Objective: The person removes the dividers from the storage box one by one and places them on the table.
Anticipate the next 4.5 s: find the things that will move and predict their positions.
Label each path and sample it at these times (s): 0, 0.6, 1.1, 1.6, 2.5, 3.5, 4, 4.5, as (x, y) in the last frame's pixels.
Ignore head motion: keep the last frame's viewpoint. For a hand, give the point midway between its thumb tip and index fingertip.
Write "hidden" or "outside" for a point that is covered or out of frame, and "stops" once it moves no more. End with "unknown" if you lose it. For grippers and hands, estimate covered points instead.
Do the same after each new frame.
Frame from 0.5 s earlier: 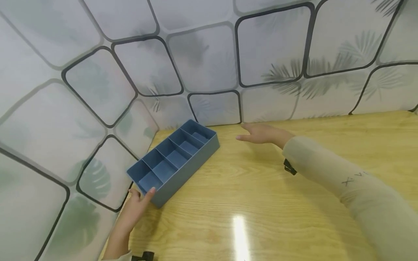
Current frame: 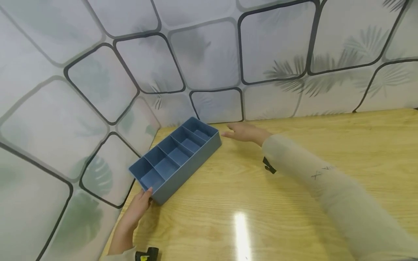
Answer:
blue plastic storage box: (176, 159) (178, 161) (187, 162) (195, 159) (208, 158) (236, 155) (243, 157) (247, 159)
flat blue plastic divider: (193, 136) (196, 137) (208, 138) (216, 137) (230, 138) (260, 140) (268, 144) (273, 148)
flat blue plastic divider: (181, 145) (183, 147) (194, 147) (202, 145) (215, 145) (242, 146) (248, 148) (253, 152)
left hand: (151, 186) (153, 194) (160, 188) (165, 183) (173, 187) (193, 178) (195, 178) (197, 179)
right hand: (225, 129) (222, 136) (232, 137) (240, 140) (255, 144) (288, 151) (298, 157) unknown

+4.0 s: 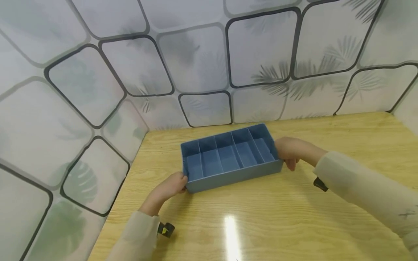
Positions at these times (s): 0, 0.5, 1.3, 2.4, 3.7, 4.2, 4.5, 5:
blue plastic storage box: (232, 158) (236, 160) (243, 164) (248, 169) stops
flat blue plastic divider: (256, 145) (261, 150) (271, 156) (277, 161) (278, 165) stops
flat blue plastic divider: (237, 150) (242, 153) (250, 158) (254, 163) stops
left hand: (185, 181) (186, 182) (190, 181) (193, 187) (196, 187) stops

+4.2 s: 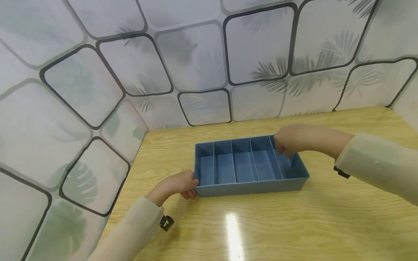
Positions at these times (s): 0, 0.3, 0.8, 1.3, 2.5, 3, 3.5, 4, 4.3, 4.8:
flat blue plastic divider: (276, 158) (276, 158) (276, 158) (278, 163) (276, 161) (276, 156) (277, 152) (279, 147) (281, 141) (285, 127)
right hand: (283, 154) (279, 158) (278, 159) (277, 158) (280, 153) (282, 150) (282, 146) (284, 140) (285, 136) (287, 125)

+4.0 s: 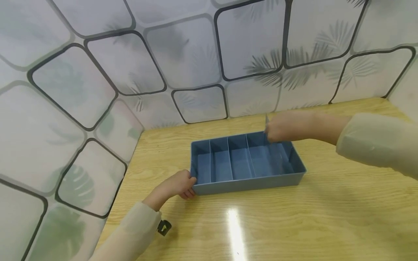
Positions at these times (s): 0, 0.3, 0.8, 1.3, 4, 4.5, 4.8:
flat blue plastic divider: (272, 144) (274, 138) (278, 124) (285, 108) hidden hidden (315, 118)
right hand: (280, 136) (280, 132) (282, 121) (293, 109) unknown

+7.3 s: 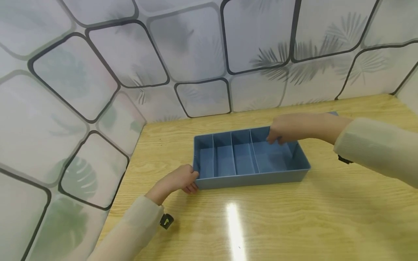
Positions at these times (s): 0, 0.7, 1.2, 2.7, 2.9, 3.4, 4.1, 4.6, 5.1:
flat blue plastic divider: (254, 152) (254, 152) (254, 152) (256, 157) (256, 157) (256, 154) (255, 147) (256, 144) (257, 139)
right hand: (274, 145) (261, 148) (256, 151) (255, 157) (255, 156) (255, 152) (256, 141) (256, 137) (255, 137)

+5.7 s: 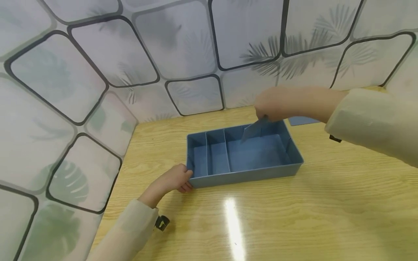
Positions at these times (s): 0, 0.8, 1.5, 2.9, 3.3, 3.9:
flat blue plastic divider: (255, 128) (296, 100) (327, 110) (323, 137) (322, 136) (320, 136)
right hand: (270, 117) (304, 103) (334, 111) (324, 142) unknown

